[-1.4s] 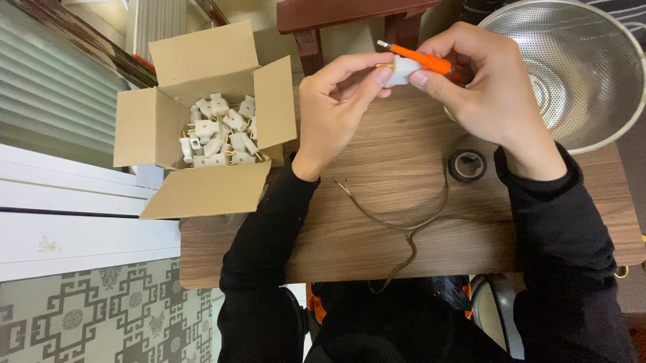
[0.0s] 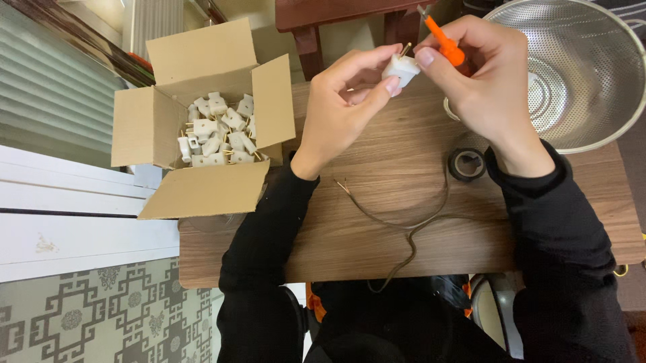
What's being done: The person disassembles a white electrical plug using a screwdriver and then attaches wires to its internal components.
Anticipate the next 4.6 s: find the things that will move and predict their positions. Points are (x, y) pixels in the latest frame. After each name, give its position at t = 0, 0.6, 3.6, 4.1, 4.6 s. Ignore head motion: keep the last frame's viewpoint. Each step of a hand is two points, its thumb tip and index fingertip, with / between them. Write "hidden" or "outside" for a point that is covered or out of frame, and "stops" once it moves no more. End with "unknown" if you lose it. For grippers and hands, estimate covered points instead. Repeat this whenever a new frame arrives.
white two-pin plug: (402, 69) (376, 44) hidden hidden hidden
orange screwdriver: (444, 42) (439, 29) hidden hidden hidden
left hand: (396, 82)/(400, 49) (373, 60)/(363, 18) (375, 83)/(386, 104) (364, 146)/(375, 142) (350, 188)/(344, 182)
right hand: (419, 46)/(423, 51) (446, 45)/(444, 35) (537, 120)/(553, 115) unknown

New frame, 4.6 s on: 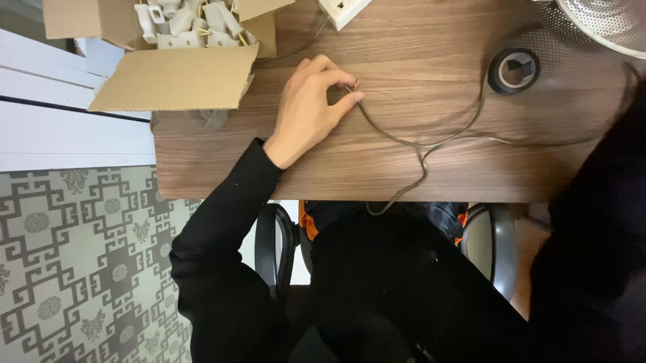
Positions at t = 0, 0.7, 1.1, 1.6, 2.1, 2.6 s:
orange screwdriver: hidden (421, 29) (408, 25) (413, 2) stops
brown electrical wire: (432, 145) (432, 113) (419, 95) (410, 94) (408, 95) (407, 102)
left hand: (362, 93)/(355, 85) (372, 30)/outside outside (401, 3)/outside (414, 17)/outside (414, 18)/(415, 3)

